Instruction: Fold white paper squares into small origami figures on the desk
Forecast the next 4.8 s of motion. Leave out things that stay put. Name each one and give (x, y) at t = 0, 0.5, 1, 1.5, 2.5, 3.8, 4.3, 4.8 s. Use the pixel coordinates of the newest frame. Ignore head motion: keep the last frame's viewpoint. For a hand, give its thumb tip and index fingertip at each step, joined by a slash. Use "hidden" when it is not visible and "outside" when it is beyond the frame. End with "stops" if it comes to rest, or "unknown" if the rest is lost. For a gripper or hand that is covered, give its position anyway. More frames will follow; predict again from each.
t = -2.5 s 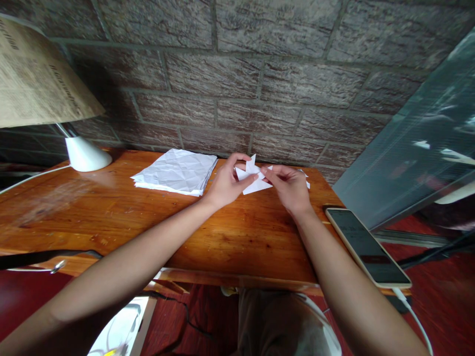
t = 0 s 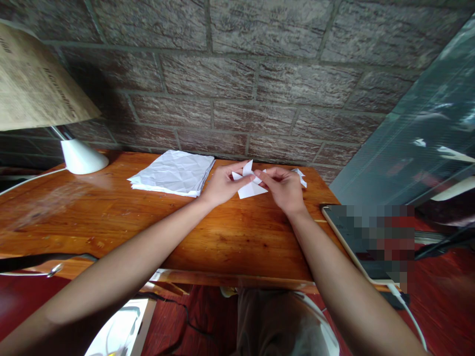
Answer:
partly folded white origami figure: (250, 182) (248, 180) (246, 177) (249, 178) (248, 176) (253, 168) (254, 168) (251, 165)
left hand: (255, 177)/(255, 164) (255, 175)/(251, 161) (252, 172)/(248, 158) (253, 174)/(249, 160) (253, 169)/(244, 156) (251, 173)/(249, 153) (249, 163)/(242, 163) (249, 165)/(245, 168)
right hand: (255, 170)/(258, 176) (259, 165)/(257, 175) (252, 174)/(251, 170) (253, 174)/(254, 176) (254, 172)/(253, 169) (256, 175)/(255, 175) (257, 175)/(253, 176) (255, 176)/(247, 175)

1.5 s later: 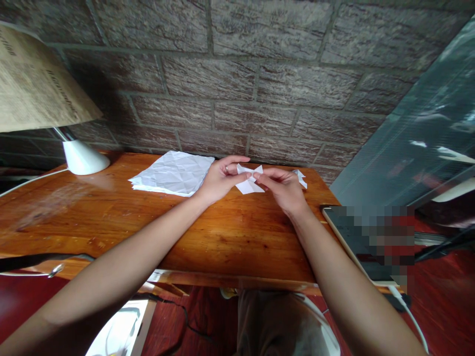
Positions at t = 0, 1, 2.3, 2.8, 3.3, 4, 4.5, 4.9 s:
partly folded white origami figure: (249, 179) (249, 176) (253, 168) (254, 168) (251, 165) (252, 161) (247, 163) (242, 160)
left hand: (254, 174)/(250, 161) (254, 170)/(245, 157) (252, 174)/(249, 154) (249, 163)/(242, 164) (249, 165)/(246, 169) (252, 165)/(247, 168) (252, 174)/(242, 171) (251, 169)/(238, 170)
right hand: (254, 175)/(255, 176) (255, 172)/(254, 170) (256, 176)/(256, 176) (258, 176)/(254, 177) (256, 177)/(248, 175) (254, 175)/(258, 167) stops

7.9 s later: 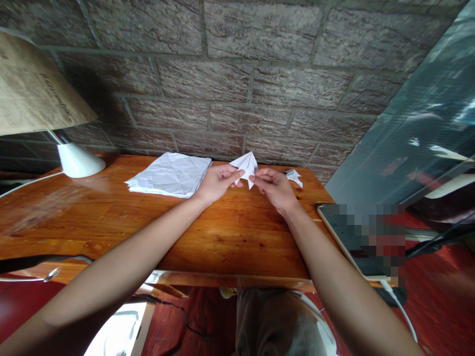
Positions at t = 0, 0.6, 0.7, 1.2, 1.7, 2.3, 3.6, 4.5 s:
partly folded white origami figure: (246, 167) (246, 166) (246, 167) (248, 163) (241, 169) (244, 174) (251, 175) (254, 176)
left hand: (249, 172)/(243, 177) (250, 173)/(242, 186) (251, 173)/(241, 187) (245, 167)/(234, 187) (242, 164)/(236, 159) (247, 171)/(243, 169) (246, 181)/(249, 172) (246, 168)/(244, 177)
right hand: (249, 177)/(256, 177) (253, 170)/(262, 174) (253, 170)/(262, 174) (255, 169)/(260, 171) (250, 173)/(256, 172) (254, 168)/(253, 169) stops

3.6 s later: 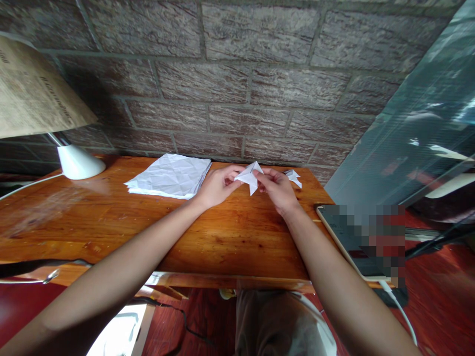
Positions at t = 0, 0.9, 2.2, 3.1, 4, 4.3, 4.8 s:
partly folded white origami figure: (250, 176) (253, 177) (250, 173) (247, 177) (242, 183) (242, 183) (236, 175)
left hand: (244, 182)/(248, 173) (244, 169)/(243, 178) (248, 175)/(247, 180) (246, 177)/(237, 169) (247, 179)/(245, 173) (247, 179)/(245, 174) (241, 171)/(236, 170)
right hand: (252, 170)/(253, 172) (253, 171)/(253, 171) (247, 174)/(247, 179) (248, 177)/(250, 177) (245, 179)/(245, 180) (244, 181)/(242, 178) (244, 186)/(244, 175)

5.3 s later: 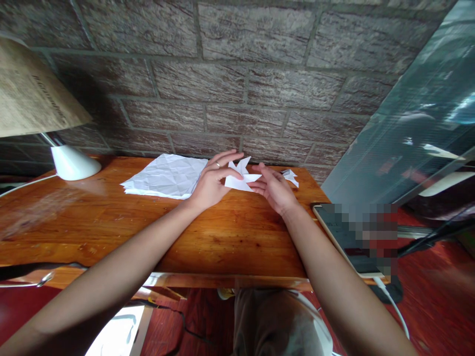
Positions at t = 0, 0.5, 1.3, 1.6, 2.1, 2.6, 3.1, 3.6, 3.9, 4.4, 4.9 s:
left hand: (243, 180)/(243, 180) (242, 182)/(245, 173) (244, 169)/(239, 171) (245, 169)/(240, 171) (249, 175)/(242, 172) (247, 174)/(240, 169) (245, 173)/(239, 164) stops
right hand: (257, 163)/(252, 168) (249, 173)/(252, 170) (244, 174)/(245, 173) (246, 172)/(246, 172) stops

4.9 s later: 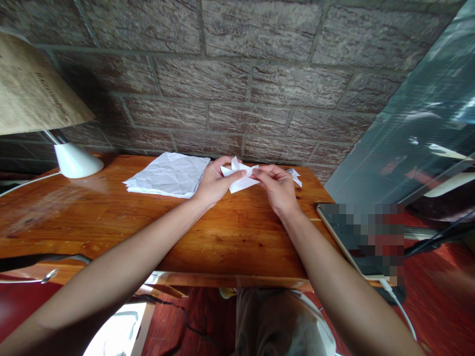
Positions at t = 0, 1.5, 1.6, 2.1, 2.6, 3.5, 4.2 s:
right hand: (253, 168)/(256, 169) (256, 163)/(253, 174) (256, 163)/(252, 174) (246, 175)/(246, 176) (250, 177)/(246, 166) (248, 177)/(246, 173) (250, 173)/(247, 170)

